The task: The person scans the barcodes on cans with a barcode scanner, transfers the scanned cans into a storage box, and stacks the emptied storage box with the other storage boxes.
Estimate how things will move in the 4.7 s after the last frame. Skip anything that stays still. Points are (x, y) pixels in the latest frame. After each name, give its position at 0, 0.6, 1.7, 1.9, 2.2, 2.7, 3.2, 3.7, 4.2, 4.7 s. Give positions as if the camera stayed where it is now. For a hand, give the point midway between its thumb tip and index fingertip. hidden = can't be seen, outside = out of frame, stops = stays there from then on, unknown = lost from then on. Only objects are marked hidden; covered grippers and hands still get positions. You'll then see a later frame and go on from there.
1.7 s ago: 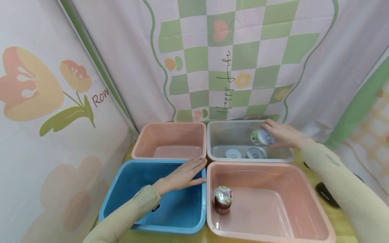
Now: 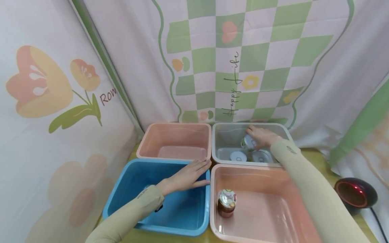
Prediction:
green-label can with pull-tab lid: (248, 143) (248, 144) (246, 151) stops
right hand: (258, 140) (258, 142) (256, 139) (255, 139) (254, 141) (258, 144) (257, 152) (254, 160) (249, 174) (243, 187)

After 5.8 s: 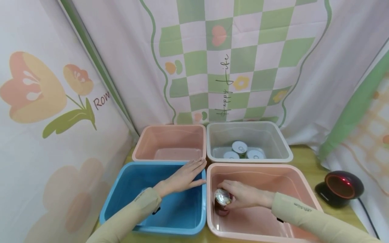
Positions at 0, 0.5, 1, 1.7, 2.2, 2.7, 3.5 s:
glass jar with pink label: (222, 202) (228, 203) (243, 187) (288, 164) (319, 162) (334, 168) (336, 184)
right hand: (229, 199) (234, 198) (251, 181) (298, 155) (332, 152) (348, 156) (352, 172)

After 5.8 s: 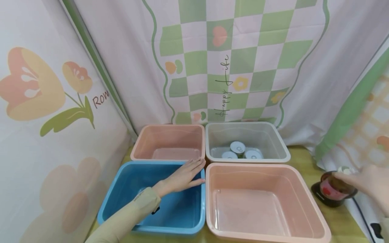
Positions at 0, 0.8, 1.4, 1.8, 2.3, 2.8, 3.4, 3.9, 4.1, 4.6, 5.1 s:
glass jar with pink label: (337, 184) (316, 154) (271, 141) (253, 135) (233, 133) (221, 132) (209, 131) (200, 141) (199, 143) (198, 144) (196, 147)
right hand: (356, 175) (332, 147) (284, 133) (260, 128) (235, 128) (220, 127) (204, 128) (199, 137) (199, 140) (201, 143) (201, 147)

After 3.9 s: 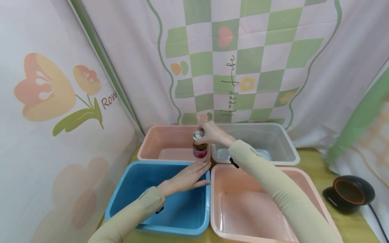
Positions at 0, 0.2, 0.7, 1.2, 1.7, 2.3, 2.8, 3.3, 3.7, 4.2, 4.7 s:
glass jar with pink label: (200, 144) (200, 146) (199, 148) (198, 150) (186, 157) stops
right hand: (204, 138) (204, 141) (207, 144) (207, 148) (205, 141) (216, 137) (236, 143) (255, 151) (274, 157) (295, 167) (312, 178)

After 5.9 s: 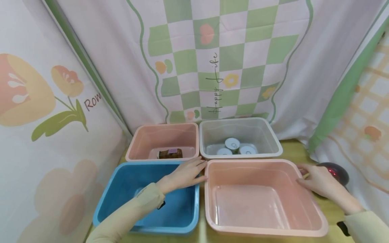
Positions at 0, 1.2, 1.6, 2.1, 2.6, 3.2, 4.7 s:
large pink storage box: (261, 197) (267, 198) (266, 199) (275, 191) (274, 176) (229, 164) (144, 168)
left hand: (216, 170) (218, 183) (220, 180) (222, 167) (211, 145) (174, 136) (107, 145)
right hand: (303, 173) (312, 184) (313, 183) (329, 169) (342, 154) (298, 141) (205, 146)

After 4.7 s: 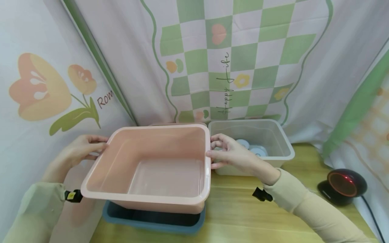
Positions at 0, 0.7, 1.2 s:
right hand: (215, 147) (211, 155) unknown

